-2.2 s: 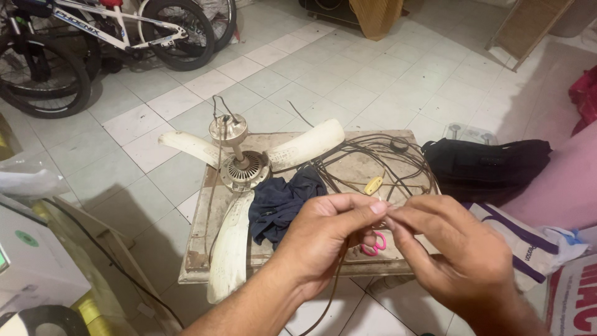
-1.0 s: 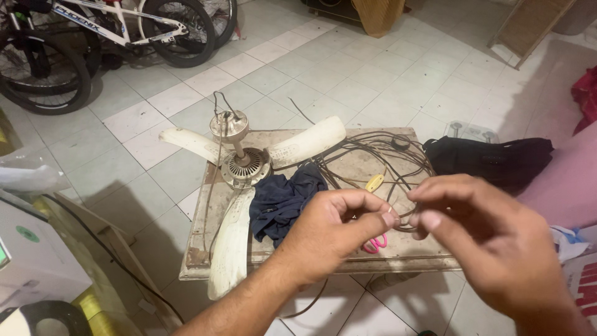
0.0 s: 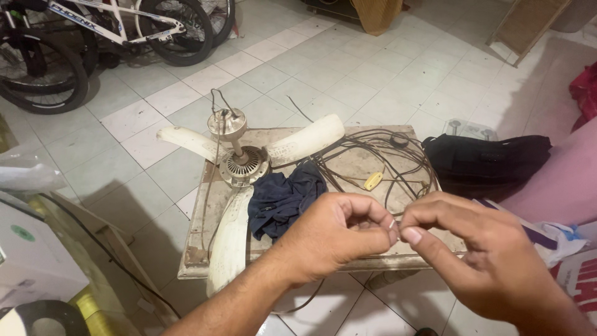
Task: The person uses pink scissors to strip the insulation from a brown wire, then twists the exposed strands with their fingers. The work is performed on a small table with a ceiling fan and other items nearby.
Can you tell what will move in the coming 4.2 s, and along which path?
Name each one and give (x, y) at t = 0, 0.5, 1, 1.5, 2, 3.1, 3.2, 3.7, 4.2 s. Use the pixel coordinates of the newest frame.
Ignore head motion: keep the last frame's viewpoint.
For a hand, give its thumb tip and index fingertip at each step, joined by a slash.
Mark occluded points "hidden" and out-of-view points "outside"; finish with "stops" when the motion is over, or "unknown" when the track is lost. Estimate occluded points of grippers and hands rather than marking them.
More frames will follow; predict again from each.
left hand: (393, 239)/(391, 237) (396, 236)/(399, 238) (384, 226)/(390, 233) (398, 241)/(396, 245) (398, 225)/(401, 228) (391, 231)/(393, 241) (393, 232)/(391, 240) (400, 243)/(399, 241) (392, 227)/(395, 228)
right hand: (410, 237)/(406, 228) (417, 236)/(411, 238) (416, 244)/(412, 212) (420, 248)/(418, 234) (415, 236)/(407, 224) (426, 243)/(407, 221) (429, 246)/(415, 222) (423, 233)/(415, 249) (437, 251)/(432, 212)

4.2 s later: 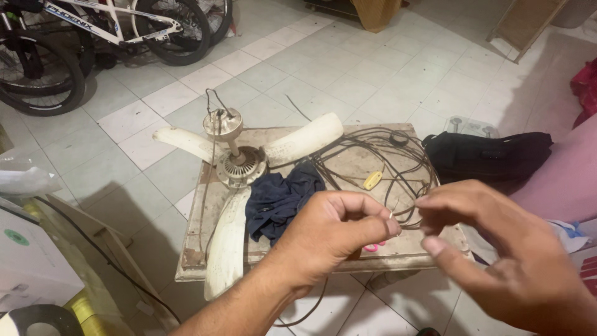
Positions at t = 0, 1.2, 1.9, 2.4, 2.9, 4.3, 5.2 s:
brown electrical wire: (392, 216) (393, 220) (394, 218) (397, 218) (391, 213) (382, 217) (372, 220)
left hand: (389, 226)/(392, 227) (386, 228)/(391, 237) (392, 230)/(397, 235) (397, 229)/(395, 233) (390, 223)/(394, 219) (392, 223)/(390, 212) (394, 224)/(391, 219)
right hand: (435, 249)/(430, 210) (418, 247)/(408, 211) (454, 225)/(455, 198) (416, 238)/(415, 218) (413, 225)/(401, 217) (411, 225)/(407, 204) (415, 230)/(411, 212)

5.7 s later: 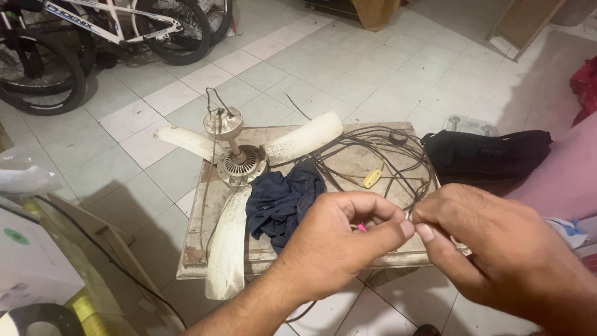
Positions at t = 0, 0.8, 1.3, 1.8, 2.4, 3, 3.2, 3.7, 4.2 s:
brown electrical wire: (407, 216) (409, 216) (418, 226) (414, 221) (413, 223) (412, 220) (414, 224) (376, 203) (362, 182)
left hand: (410, 229)/(409, 229) (406, 229)/(407, 232) (411, 232)/(414, 235) (406, 229)/(408, 230) (407, 229)/(406, 232) (402, 227)/(406, 227) (407, 229)/(409, 230) (373, 205)/(379, 205) (360, 187)/(363, 184)
right hand: (423, 234)/(426, 218) (437, 233)/(423, 212) (433, 237)/(433, 222) (442, 238)/(442, 206) (434, 237)/(424, 212) (431, 238)/(430, 207) (436, 237)/(430, 208) (400, 208)/(398, 192) (366, 235)/(376, 222)

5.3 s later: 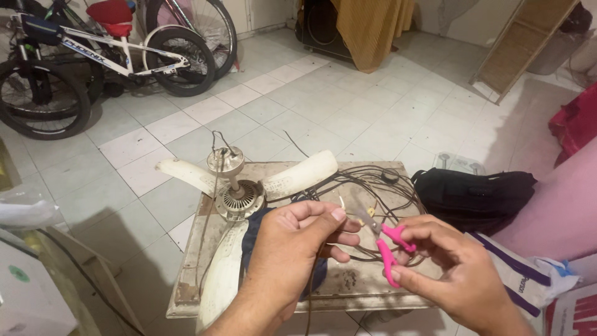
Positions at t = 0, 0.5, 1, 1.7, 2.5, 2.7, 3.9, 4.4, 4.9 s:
brown electrical wire: (342, 208) (346, 205) (346, 206) (348, 210) (350, 213) (348, 215) (330, 198) (321, 213) (337, 228)
pink-handled scissors: (381, 231) (378, 228) (380, 232) (377, 238) (377, 246) (377, 248) (350, 260) (349, 274) (349, 274)
left hand: (337, 212)/(347, 217) (339, 210)/(352, 215) (338, 210)/(351, 211) (341, 213)/(353, 214) (344, 216)/(354, 221) (343, 214)/(352, 218) (325, 204)/(330, 210) (316, 214)/(327, 224) (331, 228)/(339, 238)
right hand: (397, 275)/(397, 242) (401, 265)/(405, 231) (407, 267)/(405, 233) (407, 268)/(408, 244) (400, 270)/(401, 247) (399, 267)/(402, 251) (354, 266)/(364, 266) (358, 242)/(358, 229) (351, 233)/(343, 224)

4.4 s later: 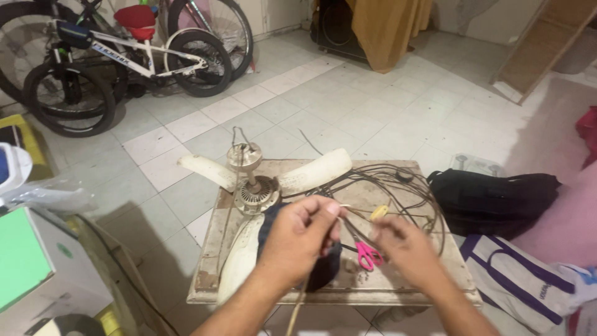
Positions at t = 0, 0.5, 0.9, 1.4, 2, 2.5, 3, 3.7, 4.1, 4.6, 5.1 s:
brown electrical wire: (340, 206) (356, 221) (362, 230) (365, 231) (369, 225) (372, 216) (381, 215) (380, 213) (384, 223) (388, 229) (386, 221)
left hand: (336, 207)/(346, 217) (350, 222)/(357, 231) (353, 230)/(360, 240) (358, 231)/(366, 240) (365, 229)/(369, 228) (363, 212)/(370, 211) (376, 220)/(376, 215) (372, 214)/(381, 219) (378, 224)/(384, 229) (383, 227)/(392, 237) (379, 226)/(388, 239)
right hand: (375, 238)/(374, 226) (369, 227)/(362, 218) (376, 225)/(367, 211) (377, 216)/(369, 214) (377, 229)/(376, 220) (386, 220)/(385, 212) (392, 222)/(390, 213) (390, 217)/(385, 214) (404, 214)/(389, 190) (399, 223)/(388, 216) (417, 210)/(398, 206)

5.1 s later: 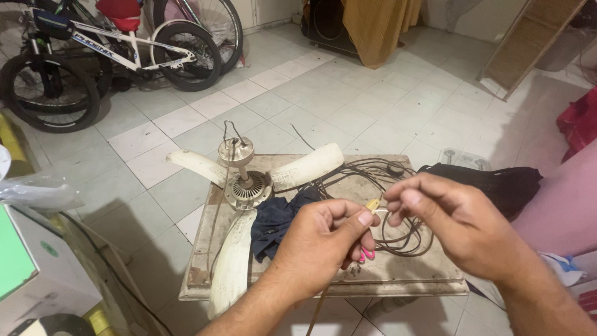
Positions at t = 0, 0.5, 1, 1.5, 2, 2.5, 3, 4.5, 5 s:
brown electrical wire: (375, 211) (379, 213) (367, 209) (373, 224) (381, 225) (378, 224) (370, 225) (369, 213) (352, 204)
pink-handled scissors: (365, 252) (365, 252) (365, 252) (365, 252) (365, 252) (365, 252) (365, 252) (365, 252) (354, 242)
left hand: (369, 216)/(378, 229) (373, 221)/(371, 220) (363, 209)/(368, 218) (364, 212)/(380, 227) (374, 230)/(378, 228) (372, 229)/(378, 230) (366, 230)/(370, 229) (361, 213)/(365, 216) (349, 204)/(349, 205)
right hand: (406, 200)/(387, 196) (386, 218)/(380, 209) (391, 228)/(386, 195) (396, 220)/(389, 211) (398, 218)/(389, 213) (400, 218)/(391, 212) (416, 216)/(399, 192) (385, 220)/(377, 216) (368, 249)/(373, 249)

